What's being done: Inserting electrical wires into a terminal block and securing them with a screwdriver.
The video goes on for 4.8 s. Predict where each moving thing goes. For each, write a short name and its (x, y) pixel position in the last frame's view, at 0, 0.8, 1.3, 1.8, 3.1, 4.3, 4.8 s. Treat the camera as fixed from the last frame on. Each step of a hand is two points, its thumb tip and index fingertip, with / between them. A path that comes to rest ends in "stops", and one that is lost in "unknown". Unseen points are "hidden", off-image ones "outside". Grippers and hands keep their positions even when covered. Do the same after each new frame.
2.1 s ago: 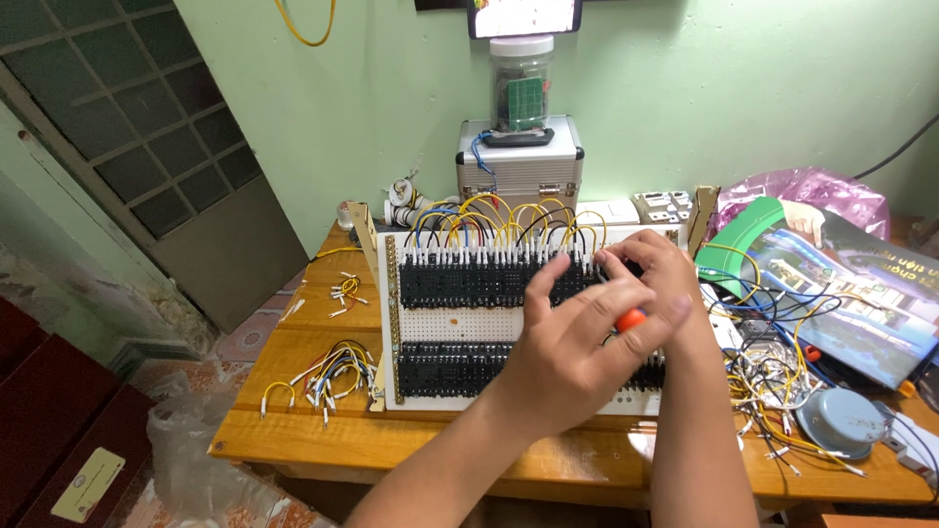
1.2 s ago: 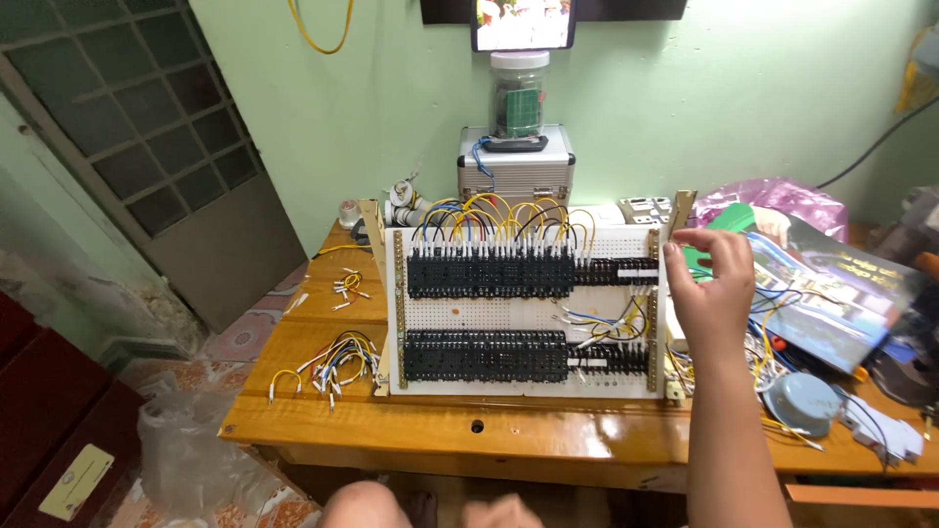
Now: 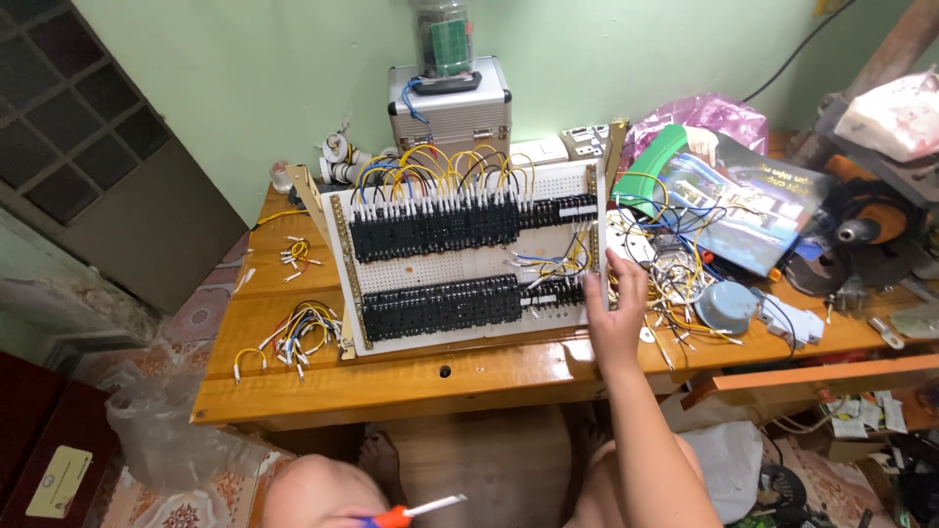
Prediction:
orange and blue screwdriver: (393, 516) (335, 477) (366, 436) (525, 241) (557, 225) (572, 215) (486, 347)
left hand: (352, 473)/(365, 463) (305, 473)/(300, 465) (337, 439)/(328, 422) (527, 255)/(520, 233) (567, 238)/(584, 228) (588, 226)/(592, 208) (493, 381)/(485, 365)
right hand: (589, 275)/(606, 250) (598, 273)/(603, 252) (597, 266)/(597, 248) (561, 262)/(570, 273) (566, 271)/(569, 283) (572, 277)/(572, 278) (533, 301)/(537, 293)

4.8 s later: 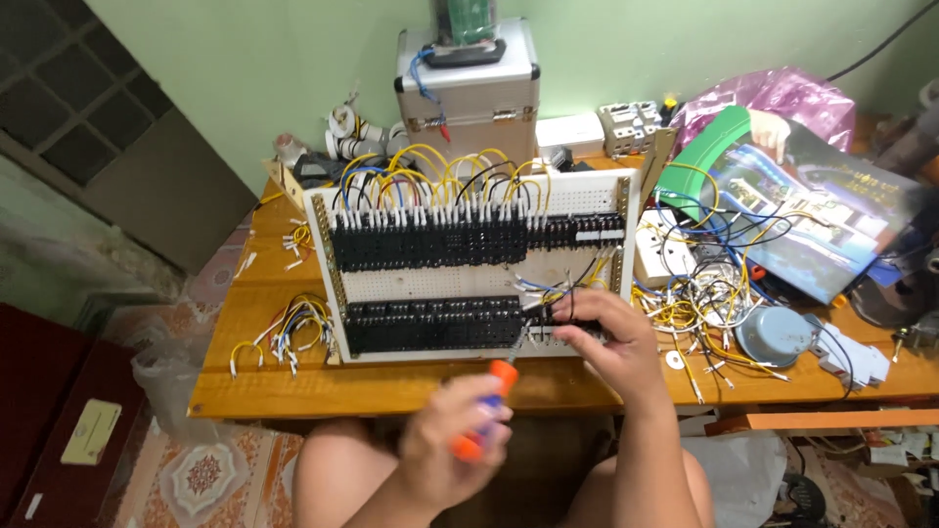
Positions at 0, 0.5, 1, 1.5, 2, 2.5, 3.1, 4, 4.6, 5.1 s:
orange and blue screwdriver: (493, 393) (538, 382) (551, 374) (554, 386) (551, 381) (540, 401) (418, 417) (567, 384) (589, 387) (594, 389)
short black wire: (575, 290) (589, 285) (591, 285) (585, 279) (600, 256) (707, 253) (715, 262) hidden hidden hidden
left hand: (498, 433)/(490, 418) (547, 433)/(548, 412) (583, 422)/(567, 367) (579, 419)/(612, 388) (591, 415)/(589, 374) (554, 405)/(589, 399) (410, 435)/(393, 430) (570, 434)/(573, 421) (593, 434)/(613, 427) (616, 446)/(644, 430)
right hand: (553, 331)/(558, 322) (555, 303)/(554, 298) (554, 303)/(554, 297) (556, 298)/(560, 285) (568, 283)/(571, 266) (692, 279)/(698, 255) (705, 281)/(713, 262) (578, 297)/(575, 289) stops

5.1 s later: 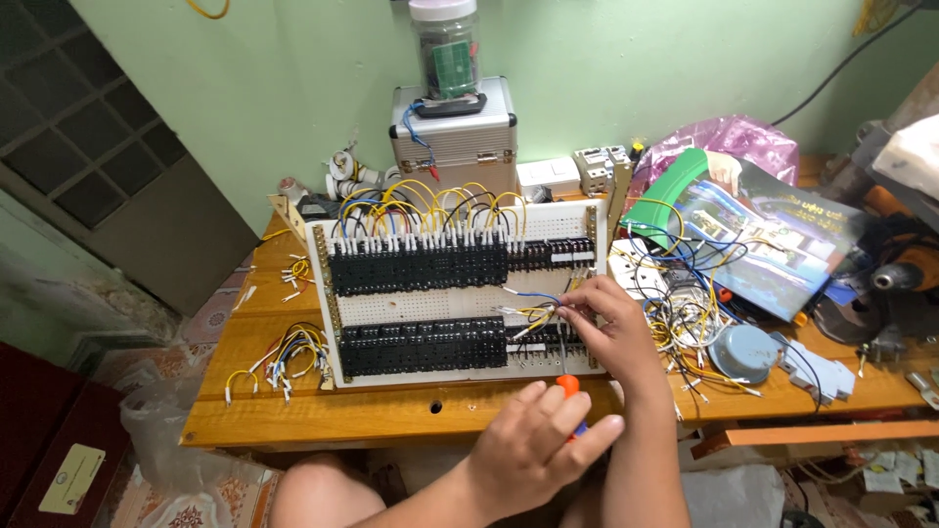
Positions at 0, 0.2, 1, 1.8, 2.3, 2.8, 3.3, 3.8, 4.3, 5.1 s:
orange and blue screwdriver: (568, 390) (573, 384) (566, 377) (576, 387) (574, 418) (375, 431) (325, 353) (340, 367) (415, 406) (501, 345)
short blue wire: (537, 295) (539, 295) (536, 292) (540, 290) (577, 265) (406, 387) (368, 363) (416, 351) (474, 346) (567, 264)
left hand: (591, 444)/(614, 426) (581, 397)/(630, 423) (590, 394)/(628, 380) (590, 393)/(617, 390) (605, 438)/(597, 416) (388, 391)/(407, 366) (352, 329)/(364, 332) (374, 336)/(369, 349) (429, 382)/(445, 382) (532, 313)/(539, 301)
right hand: (562, 310)/(559, 305) (562, 312)/(561, 306) (558, 309)/(558, 304) (559, 307)/(557, 300) (586, 293)/(585, 288) (435, 395)/(424, 392) (392, 392)/(366, 373) (443, 339)/(435, 327) (499, 327)/(493, 318) (544, 290)/(538, 285)

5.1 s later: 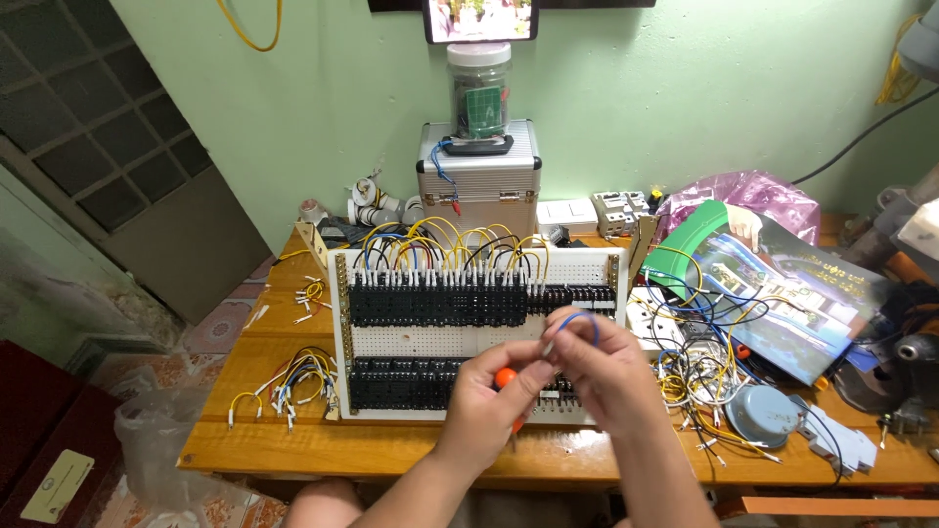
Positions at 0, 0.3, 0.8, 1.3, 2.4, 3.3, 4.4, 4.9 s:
orange and blue screwdriver: (511, 396) (495, 359) (530, 325) (543, 340) (567, 339) (565, 337) (565, 338) (568, 348)
short blue wire: (581, 315) (599, 258) (578, 268) (567, 269) (568, 271) (564, 268) (567, 256) (571, 258)
left hand: (545, 366)/(552, 353) (494, 364)/(501, 329) (555, 334)/(541, 315) (569, 348)/(563, 331) (607, 383)/(594, 336) (604, 397)/(586, 330) (585, 371)/(595, 325) (580, 394)/(601, 397)
right hand: (557, 341)/(551, 335) (572, 278)/(573, 278) (563, 276)/(556, 272) (558, 277)/(549, 272) (560, 277)/(553, 278) (561, 277)/(549, 275) (555, 283)/(553, 263) (553, 284)/(556, 262)

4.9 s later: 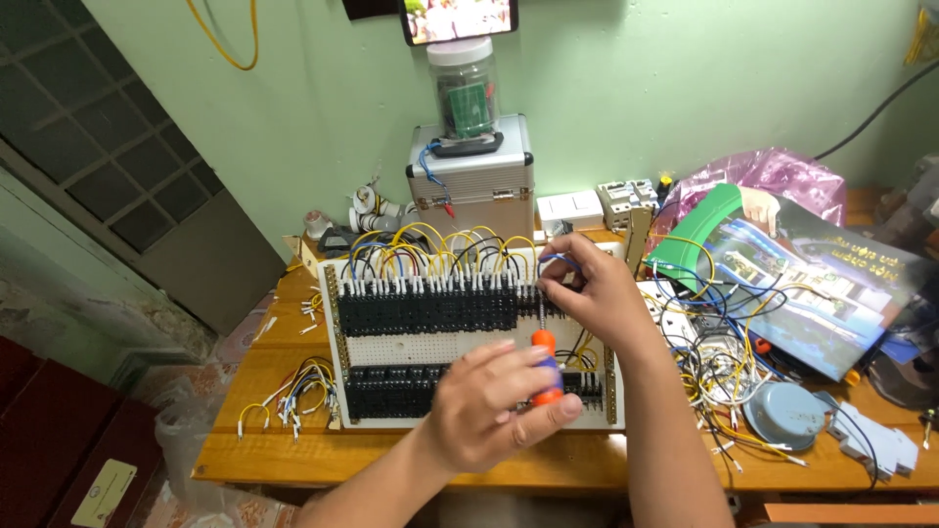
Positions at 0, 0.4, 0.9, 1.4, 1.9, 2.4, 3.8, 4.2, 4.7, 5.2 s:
orange and blue screwdriver: (544, 355) (534, 363) (527, 364) (521, 382) (521, 370) (547, 367) (567, 345) (561, 325) (576, 345) (597, 332)
left hand: (559, 403)/(577, 406) (572, 426)/(570, 417) (531, 394)/(567, 399) (541, 414)/(564, 413) (529, 384)/(558, 370) (567, 382)/(592, 390) (572, 365)/(582, 342) (563, 337)/(571, 313) (584, 342)/(593, 320) (615, 348)/(640, 334)
right hand: (543, 285)/(545, 262) (542, 286)/(544, 266) (543, 289)/(543, 265) (543, 288)/(544, 251) (543, 285)/(544, 253) (546, 284)/(547, 253) (594, 288)/(589, 264) (596, 273)/(599, 256) (605, 279)/(608, 264) (603, 280)/(602, 267)

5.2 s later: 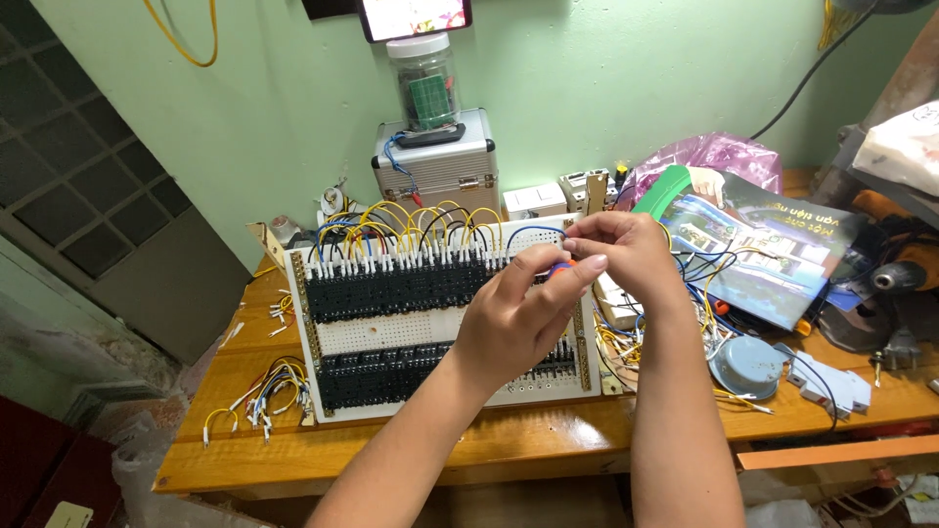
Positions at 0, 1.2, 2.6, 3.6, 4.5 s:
orange and blue screwdriver: (559, 270) (556, 269) (600, 324) (568, 302) (583, 316)
left hand: (578, 287)/(598, 262) (572, 291)/(593, 265) (606, 313)/(660, 327) (602, 336)/(633, 318) (591, 310)/(635, 308)
right hand: (567, 246)/(565, 234) (563, 248)/(563, 241) (565, 249)/(564, 252) (561, 248)/(567, 254) (565, 249)/(569, 258)

